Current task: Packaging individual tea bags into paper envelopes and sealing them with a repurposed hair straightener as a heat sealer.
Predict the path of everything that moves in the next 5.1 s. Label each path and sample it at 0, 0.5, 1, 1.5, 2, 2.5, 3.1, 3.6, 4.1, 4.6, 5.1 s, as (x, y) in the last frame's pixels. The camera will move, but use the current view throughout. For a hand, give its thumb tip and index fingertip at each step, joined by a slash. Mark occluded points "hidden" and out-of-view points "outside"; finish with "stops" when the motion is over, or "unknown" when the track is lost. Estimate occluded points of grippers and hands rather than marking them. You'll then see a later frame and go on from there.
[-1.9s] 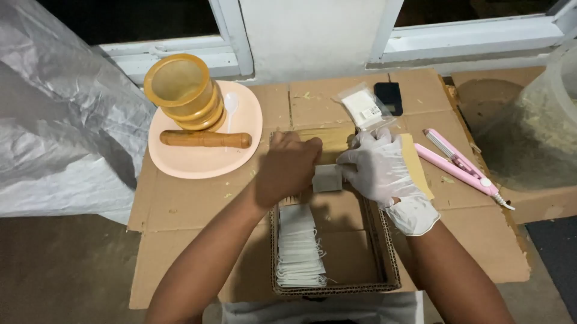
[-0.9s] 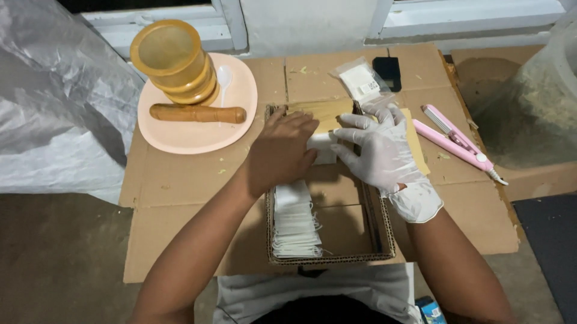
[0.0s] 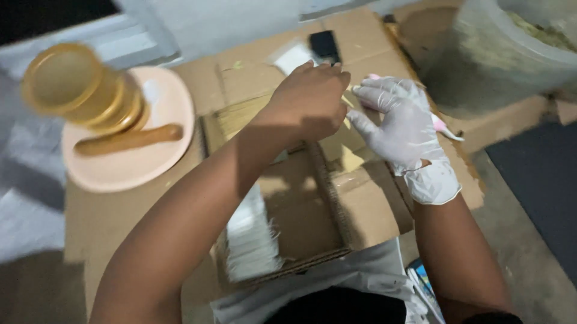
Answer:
pink hair straightener: (433, 121) (421, 106) (424, 102) (320, 100) (310, 132) (317, 150) (301, 127) (300, 135) (281, 136) stops
white tea bag: (280, 156) (280, 156) (280, 156) (280, 156) (280, 156) (272, 147) (268, 150) (263, 151) (265, 148) stops
left hand: (344, 107)/(350, 84) (395, 114)/(404, 83) (398, 112)/(412, 82) (301, 122)/(292, 90) (249, 169)/(247, 150) (236, 142)/(246, 136) (231, 146)/(237, 143) (257, 153)/(252, 150) (253, 152)/(251, 146) stops
right hand: (351, 117)/(353, 94) (409, 115)/(423, 86) (412, 123)/(424, 92) (305, 130)/(285, 80) (314, 158)/(294, 104) (326, 155)/(296, 134) (316, 130)/(294, 109) (307, 152)/(292, 119) (290, 146)/(274, 117) (293, 141)/(278, 117) (288, 143)/(273, 118)

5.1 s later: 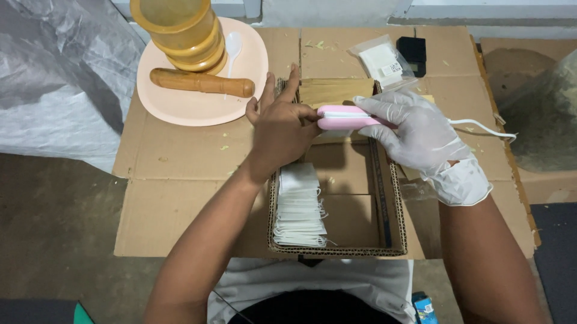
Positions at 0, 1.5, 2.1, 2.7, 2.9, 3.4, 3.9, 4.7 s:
pink hair straightener: (370, 118) (368, 114) (361, 113) (352, 113) stops
left hand: (324, 127)/(325, 121) (336, 127)/(327, 120) (326, 120)/(329, 113) (333, 124)/(328, 110) (330, 123)/(322, 126) (334, 123)/(326, 116) stops
right hand: (363, 131)/(357, 102) (362, 119)/(366, 79) (332, 134)/(351, 65) (348, 110)/(344, 77) (347, 111)/(343, 80) (348, 110)/(351, 69) (349, 110)/(356, 67) (348, 110)/(359, 65)

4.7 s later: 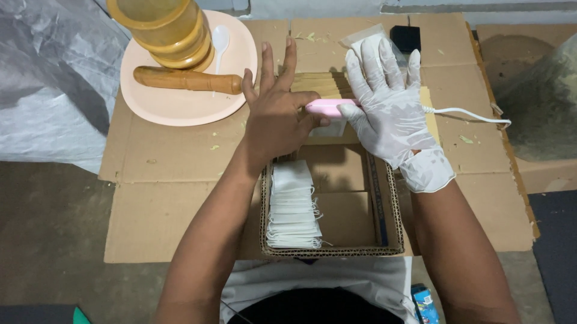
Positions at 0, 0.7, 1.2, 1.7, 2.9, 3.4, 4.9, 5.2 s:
pink hair straightener: (346, 108) (345, 108) (346, 109) (346, 109) (346, 99) (357, 101) (481, 119) (501, 140)
white tea bag: (328, 128) (329, 128) (329, 128) (329, 128) (325, 132) (323, 139) stops
left hand: (328, 118)/(320, 117) (326, 118)/(319, 117) (327, 118)/(317, 121) (325, 119)/(318, 121) (339, 119)/(316, 69) (336, 115)/(314, 65) (452, 111)/(465, 96) (406, 128)/(428, 67)
right hand: (341, 104)/(350, 56) (342, 104)/(347, 58) (342, 105)/(346, 60) (342, 105)/(345, 59) (345, 103)/(347, 58) (336, 121)/(349, 64) (446, 130)/(477, 100) (442, 114)/(451, 103)

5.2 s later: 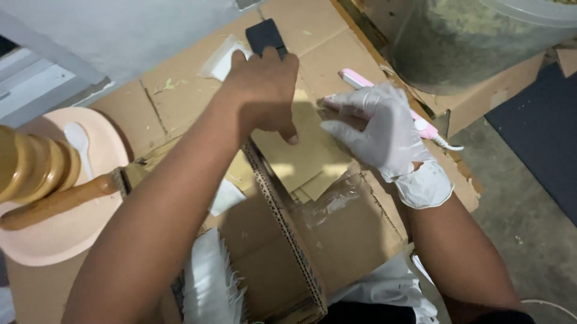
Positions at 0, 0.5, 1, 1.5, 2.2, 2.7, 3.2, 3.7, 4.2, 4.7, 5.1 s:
tan paper envelope: (302, 148) (293, 140) (293, 141) (258, 108) (124, 254) (119, 248) (145, 251) (167, 242) (169, 240) (161, 246) (162, 245)
left hand: (299, 146)/(291, 66) (285, 137)/(282, 95) (270, 105)/(272, 89) (242, 101)/(218, 77) (175, 221)/(122, 177) (161, 232)/(129, 173) (162, 205)/(160, 169) (194, 219)/(174, 163) (196, 199)/(182, 192) (180, 198)/(175, 205) (187, 198)/(179, 199)
right hand: (319, 122)/(322, 105) (307, 143)/(310, 112) (318, 119)/(316, 99) (317, 116)/(298, 87) (196, 194)/(163, 153) (199, 177)/(169, 111) (210, 187)/(164, 131) (208, 188)/(175, 159) (198, 186)/(181, 151) (201, 197)/(177, 171) (203, 196)/(194, 195)

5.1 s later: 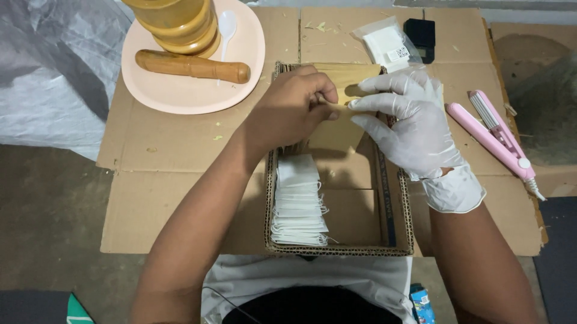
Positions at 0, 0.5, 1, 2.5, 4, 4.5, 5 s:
tan paper envelope: (335, 124) (349, 115) (380, 74) (364, 82) (373, 84) (378, 90) (388, 81)
left hand: (336, 110)/(330, 108) (347, 118)/(348, 97) (369, 126)/(368, 21) (355, 119)/(357, 42) (353, 133)/(364, 47) (356, 136)/(367, 52) (355, 131)/(362, 45)
right hand: (353, 115)/(352, 109) (366, 101)/(369, 107) (402, 69)/(410, 73) (379, 92)/(384, 72) (384, 82)/(382, 75) (379, 92)/(375, 75) (388, 82)/(389, 70)

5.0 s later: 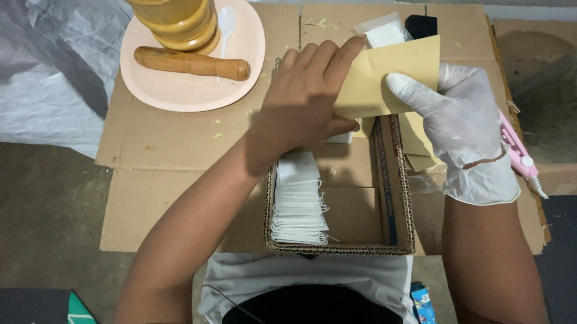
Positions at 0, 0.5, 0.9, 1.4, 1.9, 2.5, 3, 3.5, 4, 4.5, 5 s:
tan paper envelope: (388, 78) (394, 84) (353, 110) (346, 106) (341, 107) (337, 108) stops
left hand: (355, 129)/(362, 42) (376, 160)/(360, 44) (370, 164)/(348, 57) (365, 146)/(339, 53) (353, 128)/(329, 65) (363, 142)/(331, 94) (358, 151)/(321, 103) (356, 146)/(318, 96) (352, 138)/(315, 99) (358, 140)/(315, 102) (354, 136)/(317, 96)
right hand: (388, 79)/(389, 67) (407, 74)/(410, 67) (348, 107)/(368, 119) (343, 116)/(341, 115) (352, 124)/(330, 121) (346, 115)/(336, 102) (343, 122)/(334, 109) (338, 116)/(339, 120) (341, 119)/(346, 120) (337, 124)/(340, 120) (360, 112)/(362, 100)

